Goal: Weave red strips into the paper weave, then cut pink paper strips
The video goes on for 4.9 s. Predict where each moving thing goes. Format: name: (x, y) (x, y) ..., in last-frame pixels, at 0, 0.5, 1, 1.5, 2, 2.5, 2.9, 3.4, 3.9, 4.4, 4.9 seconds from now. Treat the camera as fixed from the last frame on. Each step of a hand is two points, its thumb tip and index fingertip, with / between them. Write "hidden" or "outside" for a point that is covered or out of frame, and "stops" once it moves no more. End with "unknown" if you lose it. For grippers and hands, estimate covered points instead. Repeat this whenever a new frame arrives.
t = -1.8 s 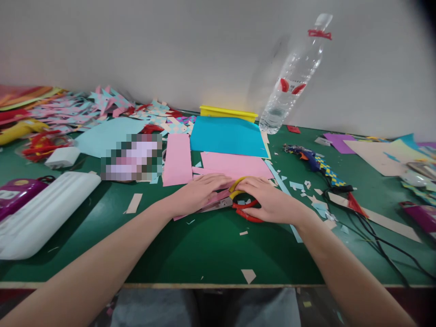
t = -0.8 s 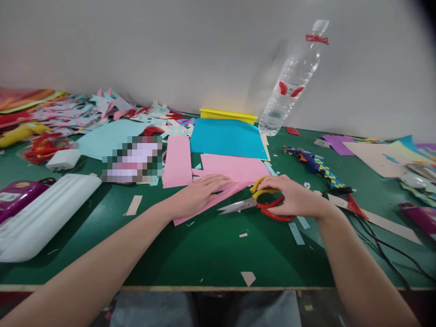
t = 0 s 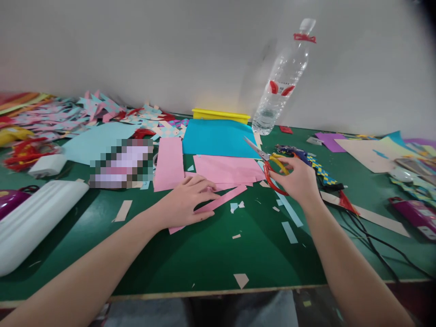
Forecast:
red and yellow scissors: (268, 160) (269, 158) (272, 157) (276, 154) (277, 152) (273, 155) (275, 155) (276, 153) (277, 153) (279, 153) (275, 155)
pink paper strip: (212, 205) (219, 201) (223, 202) (227, 204) (224, 196) (221, 189) (224, 198) (227, 202) (228, 203) (235, 209) (219, 187)
pink paper strip: hidden hidden hidden (238, 217) (239, 198) (231, 182) (229, 186) (231, 199) (239, 222) (239, 211) (228, 184)
left hand: (213, 213)/(220, 200) (215, 208)/(223, 192) (214, 212)/(217, 207) (215, 210)/(213, 210) (215, 196)/(214, 196) (211, 191)/(212, 188) (214, 199)/(217, 193) (218, 207)/(224, 204) (217, 209)/(226, 206) (216, 203)/(227, 195) (210, 190)/(218, 181)
right hand: (270, 171)/(277, 160) (271, 170)/(277, 159) (274, 168)/(282, 157) (277, 166)/(286, 154) (279, 165)/(288, 153) (276, 167)/(283, 154) (277, 166)/(286, 153) (278, 165)/(288, 153) (279, 165)/(289, 153) (280, 164)/(291, 152) (277, 167)/(286, 154)

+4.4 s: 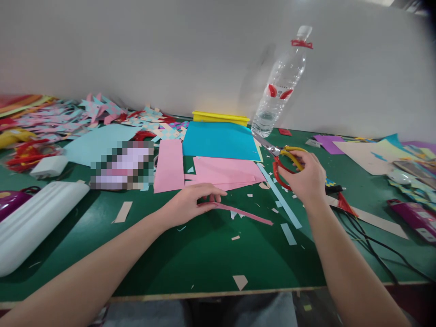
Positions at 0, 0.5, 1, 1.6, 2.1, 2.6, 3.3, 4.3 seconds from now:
red and yellow scissors: (278, 155) (274, 157) (263, 168) (250, 183) (239, 195) (239, 195) (245, 187) (244, 194)
pink paper strip: (234, 211) (219, 188) (217, 180) (218, 182) (200, 198) (192, 200) (196, 220) (226, 237)
pink paper strip: (238, 213) (227, 185) (226, 185) (228, 190) (231, 191) (223, 188) stops
left hand: (216, 205)/(226, 196) (210, 191)/(217, 183) (208, 183)/(210, 175) (208, 183)/(212, 178) (213, 187)/(215, 179) (209, 198)/(201, 196) (199, 185)/(204, 188) (216, 213)/(217, 218)
right hand: (279, 166)/(289, 154) (276, 169)/(284, 156) (267, 179)/(270, 165) (259, 192)/(254, 178) (251, 203)/(242, 187) (250, 204)/(241, 188) (257, 197)/(248, 182) (257, 203)/(245, 189)

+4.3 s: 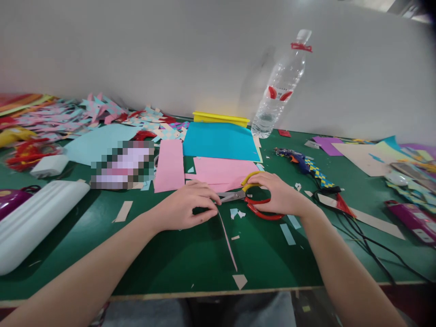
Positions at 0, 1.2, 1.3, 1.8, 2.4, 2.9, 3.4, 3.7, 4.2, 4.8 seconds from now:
pink paper strip: (226, 236) (226, 192) (226, 192) (226, 191) (226, 185) (225, 185) (223, 192) stops
left hand: (216, 213)/(217, 217) (206, 193)/(208, 190) (204, 193)/(207, 190) (202, 192)/(204, 189) (206, 191)/(207, 189) (211, 193)/(213, 188) (207, 201)/(210, 194) (203, 200)/(206, 195) (202, 199)/(207, 195) (207, 194)/(208, 190)
right hand: (257, 203)/(245, 190) (256, 203)/(245, 190) (256, 203)/(246, 190) (257, 203)/(246, 186) (257, 201)/(253, 185) (256, 204)/(247, 190) stops

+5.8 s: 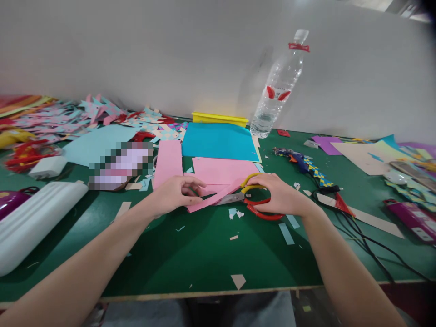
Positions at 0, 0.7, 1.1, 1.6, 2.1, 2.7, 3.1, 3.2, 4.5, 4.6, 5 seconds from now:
left hand: (203, 201)/(205, 188) (208, 204)/(208, 194) (208, 203)/(211, 191) (206, 201)/(207, 192) (213, 195)/(214, 192) (214, 207)/(214, 194) (206, 203)/(212, 191) (204, 199)/(210, 189) (208, 200)/(213, 192) (208, 200)/(213, 192) (211, 202)/(214, 195)
right hand: (257, 204)/(246, 192) (258, 204)/(246, 192) (258, 205)/(246, 193) (259, 204)/(247, 191) (261, 205)/(249, 190) (260, 205)/(249, 192) (260, 205)/(250, 192) (259, 204)/(249, 191) (254, 210)/(240, 198) stops

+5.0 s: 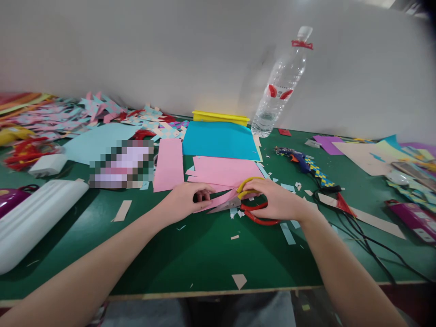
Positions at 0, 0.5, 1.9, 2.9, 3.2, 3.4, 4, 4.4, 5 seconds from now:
left hand: (212, 202)/(215, 194) (210, 206)/(216, 195) (210, 207)/(216, 211) (204, 207)/(214, 201) (208, 207)/(214, 199) (209, 205)/(212, 201) (215, 200)/(217, 198) stops
right hand: (255, 210)/(240, 197) (259, 209)/(244, 197) (263, 209)/(249, 198) (261, 209)/(248, 196) (260, 213)/(247, 199) (257, 214)/(243, 199) (253, 215)/(239, 200) stops

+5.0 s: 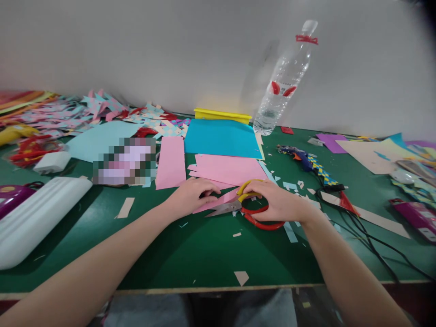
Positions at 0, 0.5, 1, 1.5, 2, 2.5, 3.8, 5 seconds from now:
red and yellow scissors: (240, 205) (236, 206) (233, 207) (230, 209) (226, 210) (224, 212) (220, 218) (268, 168)
pink paper strip: (221, 200) (220, 200) (221, 201) (221, 202) (220, 202) (221, 201) (226, 198) (230, 195)
right hand: (254, 215)/(242, 201) (250, 216)/(238, 201) (246, 217)/(235, 201) (243, 219)/(234, 202) (238, 221)/(230, 203) (236, 223)/(227, 206) (235, 229)/(225, 210) (275, 171)/(282, 159)

